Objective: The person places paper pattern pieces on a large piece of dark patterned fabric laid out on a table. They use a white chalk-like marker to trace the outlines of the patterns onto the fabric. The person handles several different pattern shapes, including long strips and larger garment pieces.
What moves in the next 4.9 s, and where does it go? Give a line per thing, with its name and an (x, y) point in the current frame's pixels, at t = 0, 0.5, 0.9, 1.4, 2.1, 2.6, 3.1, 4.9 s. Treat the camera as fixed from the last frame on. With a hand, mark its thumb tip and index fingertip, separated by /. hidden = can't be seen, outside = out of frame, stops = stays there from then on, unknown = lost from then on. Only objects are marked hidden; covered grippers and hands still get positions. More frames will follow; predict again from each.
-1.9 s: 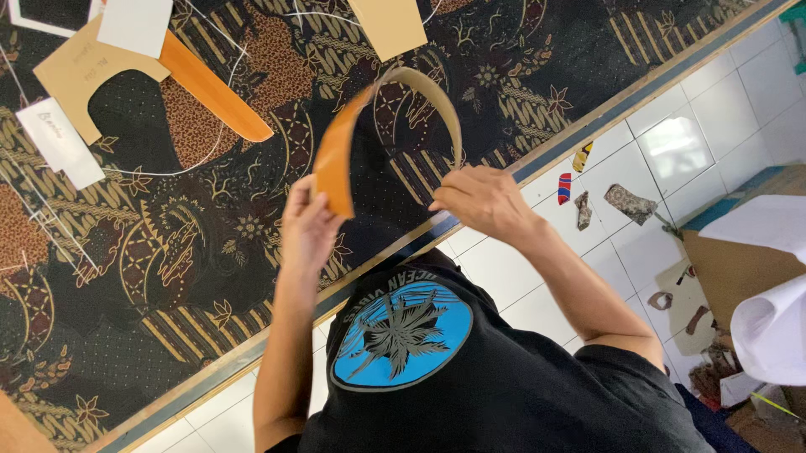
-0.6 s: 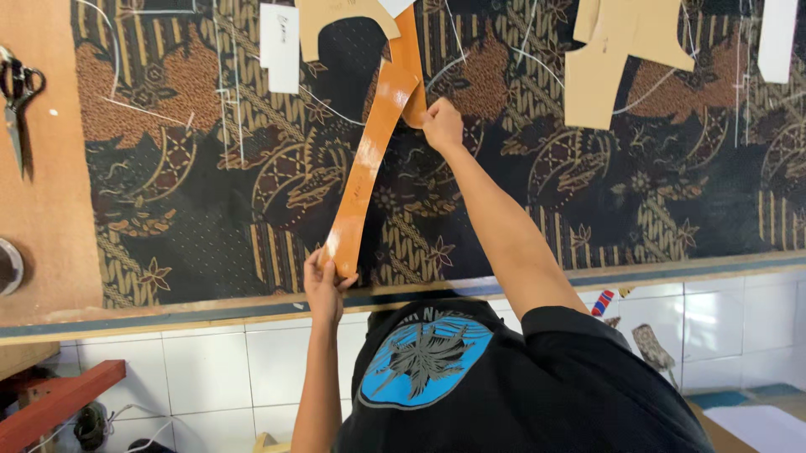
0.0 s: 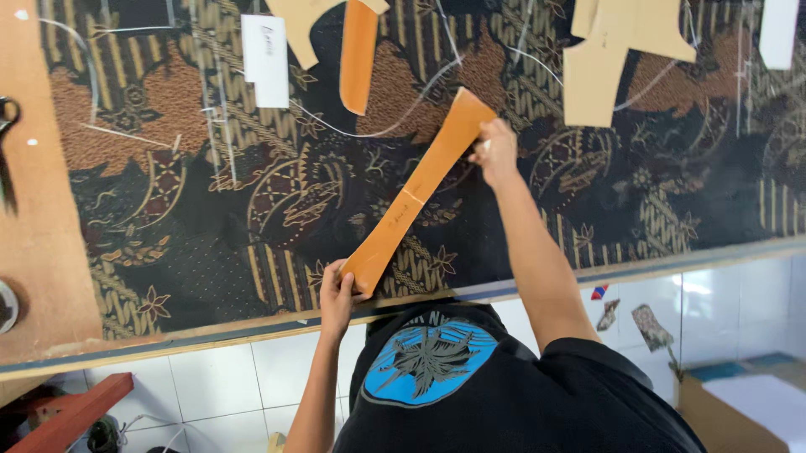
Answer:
orange flared pattern strip with handwriting: (412, 198) (419, 178) (417, 179) (424, 179) (423, 181) (426, 176) (426, 179) (425, 171)
left hand: (348, 274)/(348, 261) (355, 257)/(350, 258) (374, 264)/(361, 267) (384, 266)/(355, 265) (386, 266)/(360, 264) (388, 265)/(361, 265) (379, 264)/(362, 260) (395, 262)/(393, 244)
right hand: (483, 120)/(484, 125) (483, 92)/(487, 86) (469, 99)/(476, 96) (472, 103)/(478, 101) (488, 72)/(488, 78) (477, 92)/(481, 93) (475, 104)/(485, 100) (469, 96)/(478, 92)

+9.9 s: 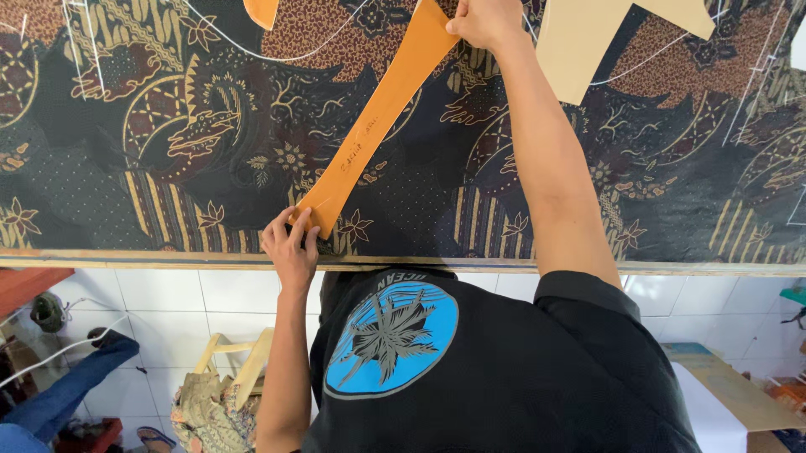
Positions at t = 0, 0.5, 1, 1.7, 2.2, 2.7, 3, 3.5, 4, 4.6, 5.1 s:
orange flared pattern strip with handwriting: (375, 122) (378, 116) (384, 119) (390, 114) (374, 120) (378, 108) (390, 106) (382, 120) stops
white tailor's chalk: hidden hidden hidden hidden hidden (522, 15) (542, 79) (501, 55) outside (452, 7) (472, 20)
left hand: (316, 229)/(309, 209) (309, 228)/(295, 209) (313, 228)/(293, 214) (319, 223)/(291, 215) (311, 234)/(319, 211) (368, 141)/(382, 115) (406, 87)/(414, 69) (407, 82)/(433, 50) (409, 78)/(430, 49) stops

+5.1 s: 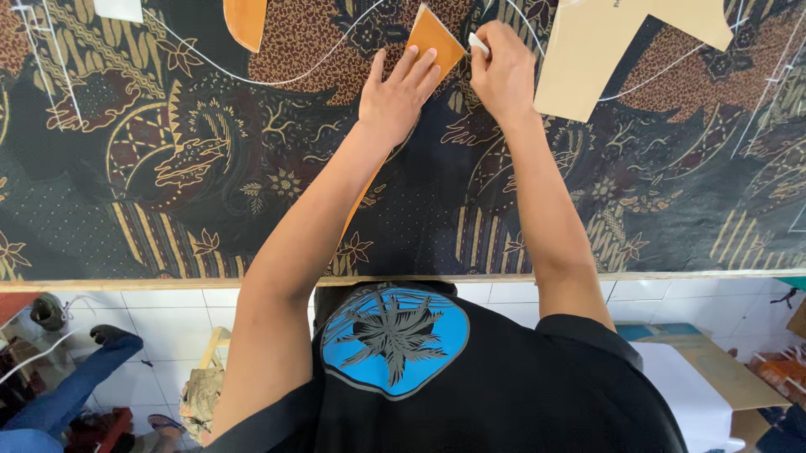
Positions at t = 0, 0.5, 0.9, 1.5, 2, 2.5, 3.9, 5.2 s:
orange flared pattern strip with handwriting: (382, 141) (381, 139) (378, 141) (378, 148) (375, 145) (371, 147) (369, 150) (376, 174)
white tailor's chalk: (479, 44) (453, 18) (428, 5) (480, 62) (452, 106) (419, 113) (421, 117) (347, 277)
left hand: (414, 95)/(435, 62) (413, 97)/(436, 63) (415, 93)/(437, 60) (415, 102)/(430, 75) (385, 141)/(406, 111) (379, 139)/(399, 105) (336, 212)/(351, 193) (330, 230)/(363, 218)
right hand: (476, 43)/(480, 38) (453, 21)/(459, 16) (429, 7)/(432, 3) (472, 62)/(483, 47) (449, 106)/(454, 91) (414, 113)/(430, 92) (414, 116)/(426, 106) (355, 282)/(352, 276)

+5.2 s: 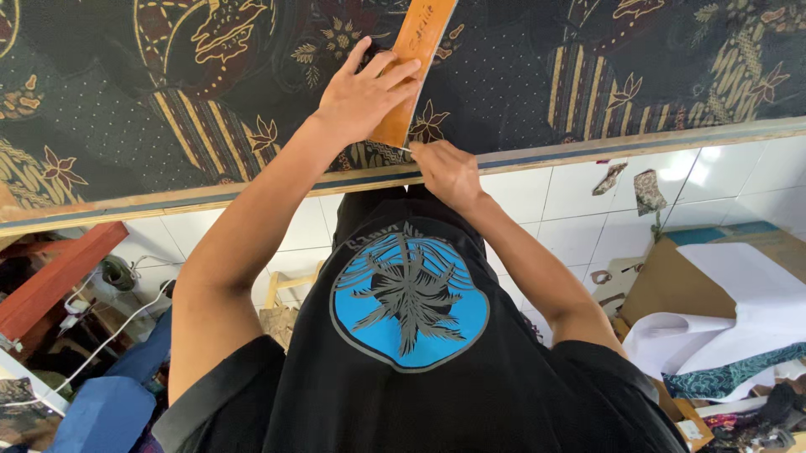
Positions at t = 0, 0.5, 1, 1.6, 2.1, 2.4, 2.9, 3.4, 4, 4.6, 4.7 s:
orange flared pattern strip with handwriting: (428, 19) (435, 17) outside outside outside (424, 3) outside (429, 1) (413, 24) outside outside
white tailor's chalk: (407, 148) (430, 114) (456, 77) (431, 26) outside outside outside outside outside (338, 153) (317, 195)
left hand: (379, 107)/(416, 82) (378, 122)/(423, 86) (388, 95)/(417, 71) (393, 82)/(418, 40) (401, 84)/(420, 42) (396, 84)/(424, 42) (396, 88)/(422, 45) (406, 93)/(421, 48) (430, 147)/(423, 103) (442, 159)/(435, 107) (442, 160)/(436, 111)
right hand: (417, 154)/(413, 146) (365, 142)/(365, 142) (462, 85)/(465, 76) (429, 33)/(432, 23) outside outside outside unknown

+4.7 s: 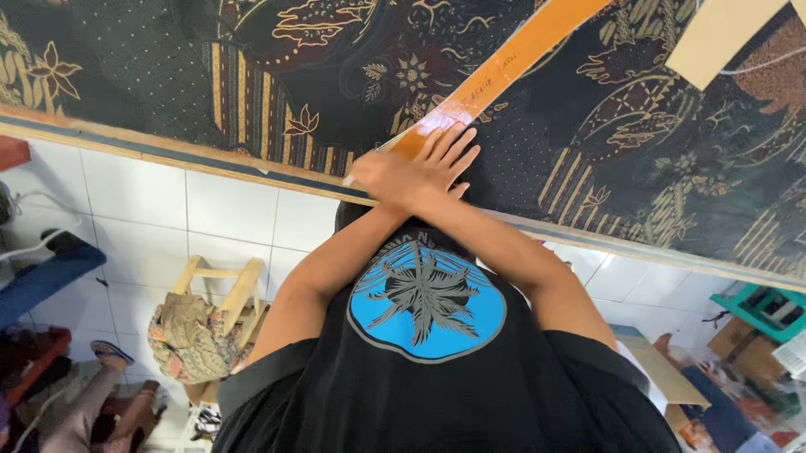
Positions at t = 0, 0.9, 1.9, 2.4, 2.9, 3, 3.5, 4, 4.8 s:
orange flared pattern strip with handwriting: (509, 64) (522, 75) (615, 56) (640, 78) (600, 36) (583, 34) (578, 33) (492, 46) (489, 18)
orange pattern strip with rounded end: outside outside outside outside (652, 13) (611, 81) (587, 62) (621, 53) (586, 23)
left hand: (465, 187)/(475, 146) (453, 148)/(452, 125) outside outside (428, 98)/(429, 82) (426, 132)/(433, 121) (430, 106)/(448, 117) (434, 135)/(445, 123) (415, 112)/(419, 92)
right hand: (361, 181)/(354, 176) (480, 158)/(466, 162) (564, 164)/(579, 147) (566, 154)/(573, 144) (531, 138)/(531, 123) (522, 137)/(520, 123) (511, 143)/(506, 143) (470, 135)/(458, 158) (484, 138)/(475, 156)

